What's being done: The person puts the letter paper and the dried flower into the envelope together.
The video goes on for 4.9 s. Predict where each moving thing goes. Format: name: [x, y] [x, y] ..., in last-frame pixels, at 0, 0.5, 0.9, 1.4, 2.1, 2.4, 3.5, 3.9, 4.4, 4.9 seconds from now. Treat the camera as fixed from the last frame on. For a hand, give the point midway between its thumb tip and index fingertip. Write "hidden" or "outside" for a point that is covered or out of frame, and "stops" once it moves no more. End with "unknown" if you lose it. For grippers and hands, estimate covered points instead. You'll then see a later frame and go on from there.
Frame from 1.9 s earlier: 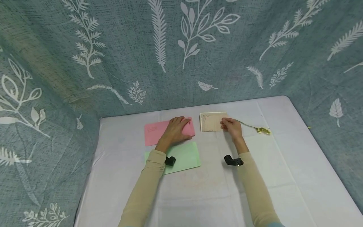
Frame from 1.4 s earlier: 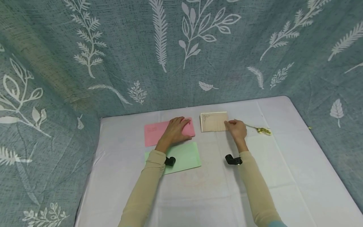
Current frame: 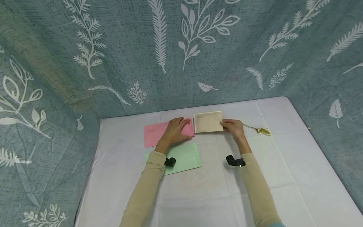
beige folded letter paper: [208, 122] [204, 125] [202, 126] [199, 127] [197, 127] [196, 128] [193, 129] hidden hidden hidden
right hand: [213, 121] [208, 124] [207, 125] [203, 126] [197, 127] [195, 127] [186, 129] [184, 129] [187, 127] [212, 118]

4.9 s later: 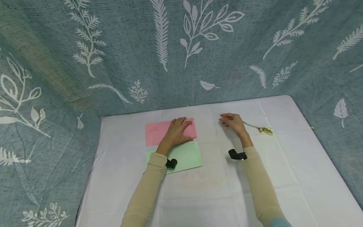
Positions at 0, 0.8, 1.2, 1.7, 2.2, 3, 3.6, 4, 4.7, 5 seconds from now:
dried yellow flower sprig: [259, 128] [259, 128] [258, 128] [256, 128] [248, 126] [230, 125] [219, 125] [212, 126] [201, 127] [199, 127]
right hand: [213, 117] [254, 122] [256, 128] [256, 129] [249, 125] [231, 123] [221, 123] [213, 123] [203, 123] [199, 123]

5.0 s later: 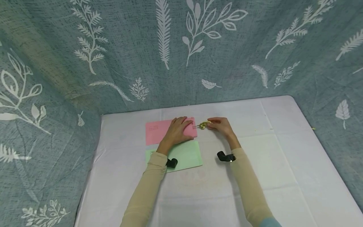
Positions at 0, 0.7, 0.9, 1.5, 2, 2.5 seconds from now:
right hand: [200, 122] [191, 123] [190, 122] [187, 122] [190, 124] [186, 124]

